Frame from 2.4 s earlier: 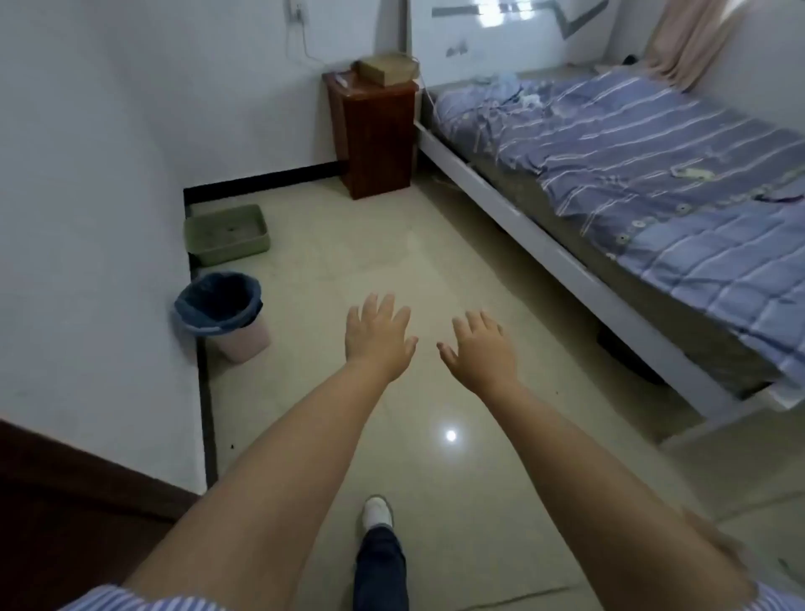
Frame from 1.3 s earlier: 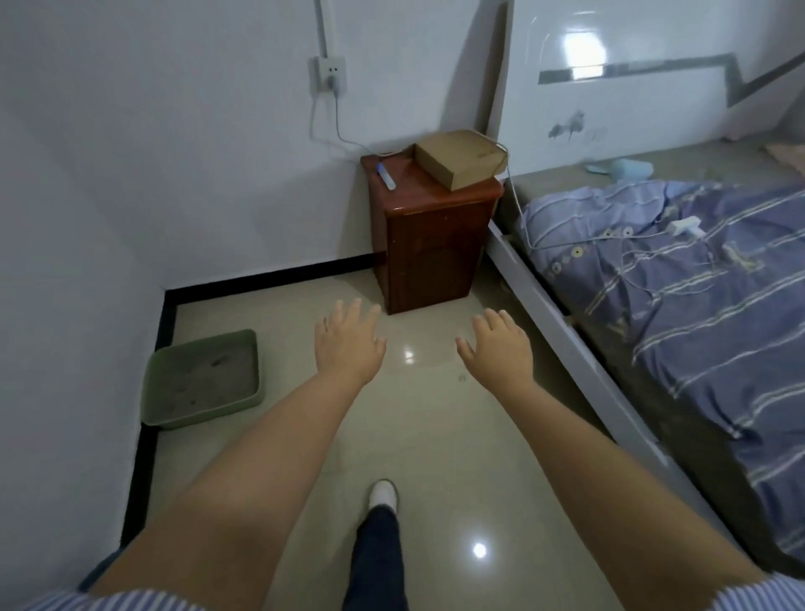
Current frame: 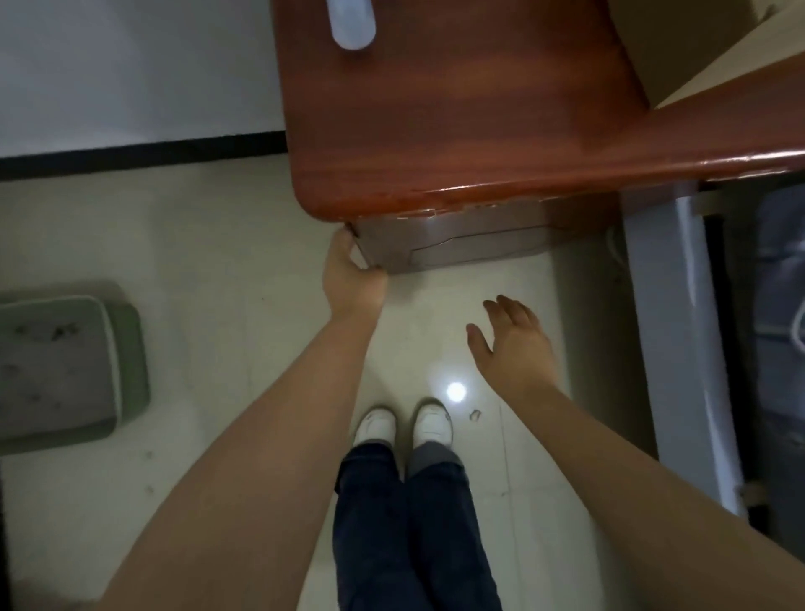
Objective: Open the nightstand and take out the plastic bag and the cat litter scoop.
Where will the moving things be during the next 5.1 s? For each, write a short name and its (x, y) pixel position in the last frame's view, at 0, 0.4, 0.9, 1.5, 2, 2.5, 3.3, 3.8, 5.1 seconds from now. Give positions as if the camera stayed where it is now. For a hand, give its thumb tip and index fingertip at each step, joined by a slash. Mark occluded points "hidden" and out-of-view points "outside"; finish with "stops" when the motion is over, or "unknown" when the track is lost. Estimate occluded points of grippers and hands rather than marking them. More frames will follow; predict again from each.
wooden nightstand door: (478, 242) (509, 269) (517, 293) (593, 307) (657, 354) (558, 284) stops
clear plastic bag with red print: hidden (458, 225) (458, 225) (458, 225) (458, 225) (458, 225) (435, 198) (431, 246) (380, 336)
left hand: (370, 264)/(350, 217) (359, 365)/(379, 326) (357, 330)/(382, 303) (648, 380)/(675, 354) (692, 365)/(744, 336) (438, 360)/(458, 309) (391, 283)/(392, 262) (429, 287)/(434, 268) (406, 304)/(386, 304)
right hand: (472, 322)/(487, 294) (455, 282)/(482, 285) (467, 327)/(476, 329) (618, 456)/(615, 458) (719, 475)/(766, 431) (528, 372)/(524, 322) (452, 214)/(473, 164) (475, 276)/(463, 271) (451, 258)/(435, 241)

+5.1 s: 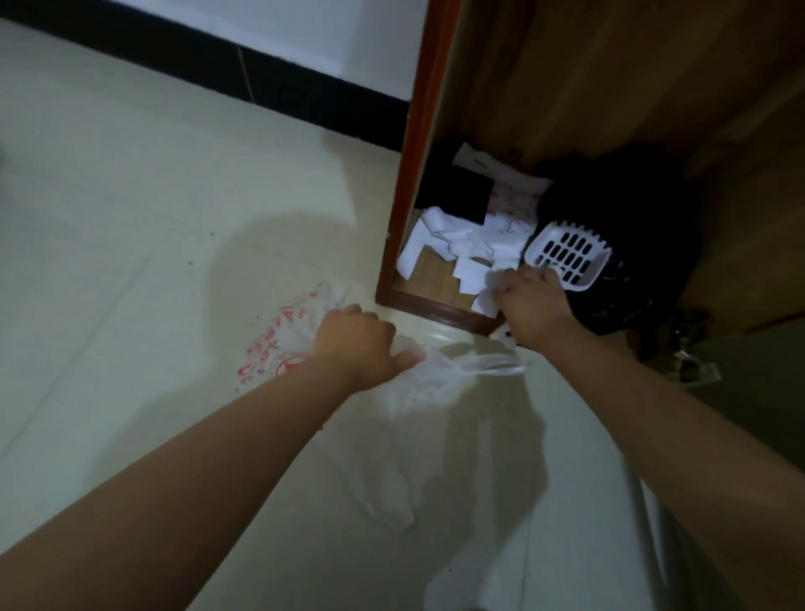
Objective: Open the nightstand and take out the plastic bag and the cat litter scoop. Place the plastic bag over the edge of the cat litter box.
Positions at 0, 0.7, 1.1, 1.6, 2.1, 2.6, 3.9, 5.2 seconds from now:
wooden nightstand door: (748, 403) (748, 403) (748, 403) hidden hidden hidden outside outside
clear plastic bag with red print: (346, 384) (359, 367) (177, 385) outside outside outside stops
white slotted litter scoop: (562, 262) (514, 280) (239, 349) outside outside outside stops
left hand: (422, 344)/(383, 338) (359, 297)/(366, 291) (136, 326)/(178, 323) outside outside outside unknown
right hand: (515, 315)/(497, 284) (510, 329)/(505, 307) (227, 380)/(234, 366) outside outside outside unknown

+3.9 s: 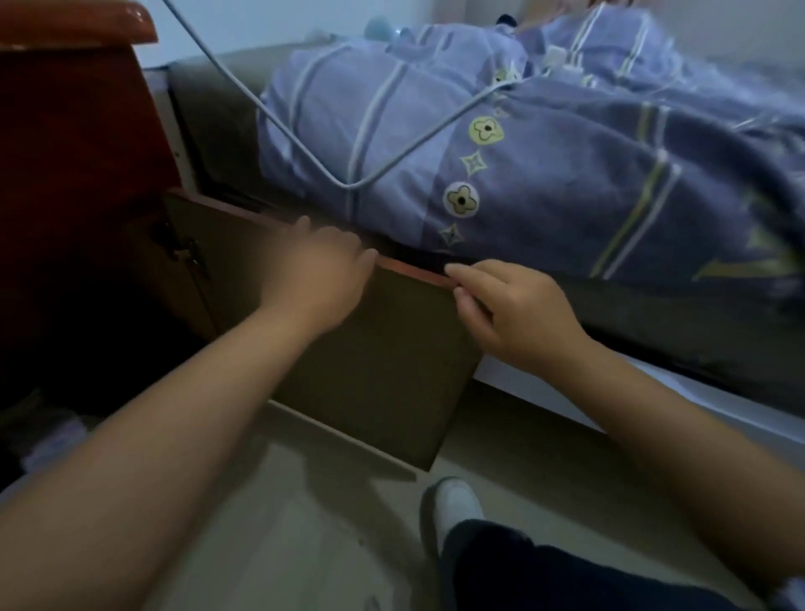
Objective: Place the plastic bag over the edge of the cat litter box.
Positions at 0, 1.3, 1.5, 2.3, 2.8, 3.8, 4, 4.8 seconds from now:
wooden nightstand door: (352, 346) outside outside hidden hidden hidden hidden hidden
left hand: (367, 246)/(353, 240) outside unknown
right hand: (457, 284)/(450, 270) outside outside unknown

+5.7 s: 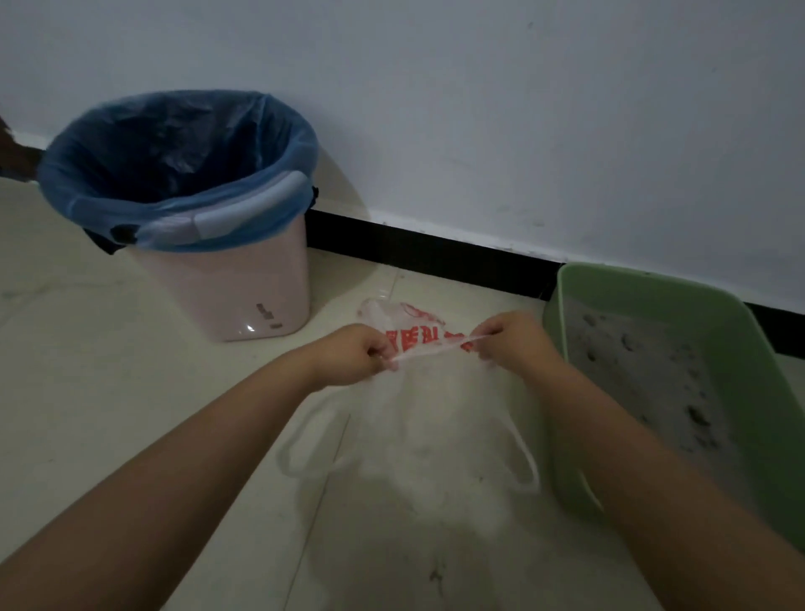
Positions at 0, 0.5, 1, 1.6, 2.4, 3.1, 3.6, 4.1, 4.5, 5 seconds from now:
clear plastic bag with red print: (425, 384) (464, 397) (458, 378) (454, 410) (438, 375) (447, 470) (454, 459) (447, 425) (448, 428) (459, 409)
left hand: (395, 361)/(398, 371) (420, 363)/(418, 397) (363, 346)/(366, 321) (407, 379)/(419, 381) (397, 392)/(382, 390) (423, 421)/(435, 408) (399, 407)/(413, 424) (356, 365)/(392, 352) (385, 424)/(387, 416) (344, 402)/(341, 400)
right hand: (472, 340)/(469, 338) (525, 371)/(518, 373) (553, 353)/(540, 322) (463, 394)/(472, 356) (510, 349)/(501, 348) (479, 376)/(476, 367) (529, 406)/(519, 402) (510, 365)/(512, 368) (505, 364)/(494, 364) (538, 378)/(547, 384)

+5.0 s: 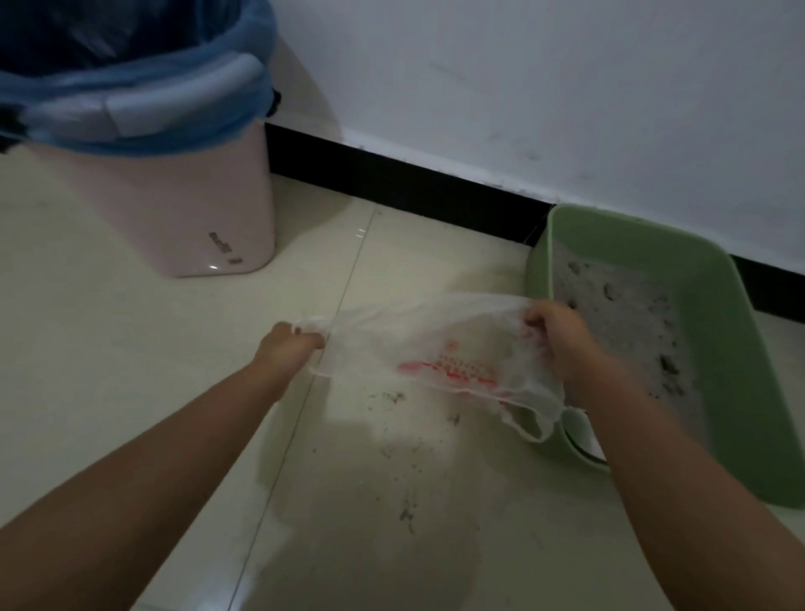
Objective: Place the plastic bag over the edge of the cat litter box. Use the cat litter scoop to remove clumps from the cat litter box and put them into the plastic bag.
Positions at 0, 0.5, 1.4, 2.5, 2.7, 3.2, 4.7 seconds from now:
clear plastic bag with red print: (440, 353) (444, 360) (408, 377) (427, 345) (442, 346) (533, 347) (533, 347)
white slotted litter scoop: (582, 435) (582, 435) (582, 435) (582, 435) (582, 435) (582, 435) (678, 414)
left hand: (314, 344)/(311, 342) (352, 333)/(368, 334) (363, 352)/(360, 371) (367, 328)/(361, 329) (396, 339)/(385, 284) (503, 351)/(494, 338) (568, 383)/(550, 380)
right hand: (523, 323)/(533, 328) (470, 298)/(490, 329) (440, 392)/(450, 356) (476, 295)/(484, 280) (475, 306)/(482, 302) (579, 348)/(601, 376) (682, 440)/(727, 466)

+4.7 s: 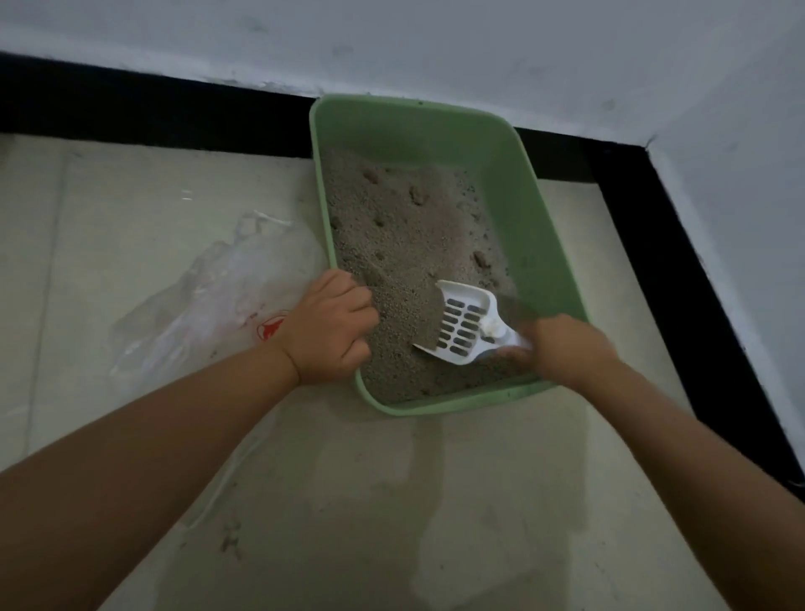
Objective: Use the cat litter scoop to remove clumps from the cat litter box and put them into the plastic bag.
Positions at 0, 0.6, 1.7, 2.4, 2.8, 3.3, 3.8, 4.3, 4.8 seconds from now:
clear plastic bag with red print: (220, 309) (220, 309) (220, 309) (220, 309) (225, 353) (202, 363) (200, 333) (201, 299) (201, 299)
white slotted litter scoop: (472, 328) (437, 286) (421, 234) (444, 257) (350, 271) (239, 297) (322, 229) (486, 326) (426, 279)
gray-brown litter clump: hidden hidden (401, 241) (426, 252) (333, 270) (221, 301) (203, 320) stops
left hand: (365, 328)/(350, 328) (366, 325)/(349, 328) (361, 326)/(346, 330) (242, 300)/(227, 247) (196, 230)/(195, 233) (143, 242)/(158, 253) (135, 236)/(132, 211) (362, 325)/(346, 330) (365, 325)/(349, 326)
right hand: (488, 345)/(528, 354) (469, 299)/(502, 303) (442, 283)/(457, 305) (469, 301)/(500, 327) (402, 314)/(431, 333) (303, 322)/(306, 321) (398, 283)/(395, 283) (524, 349)/(557, 368) (436, 300)/(436, 326)

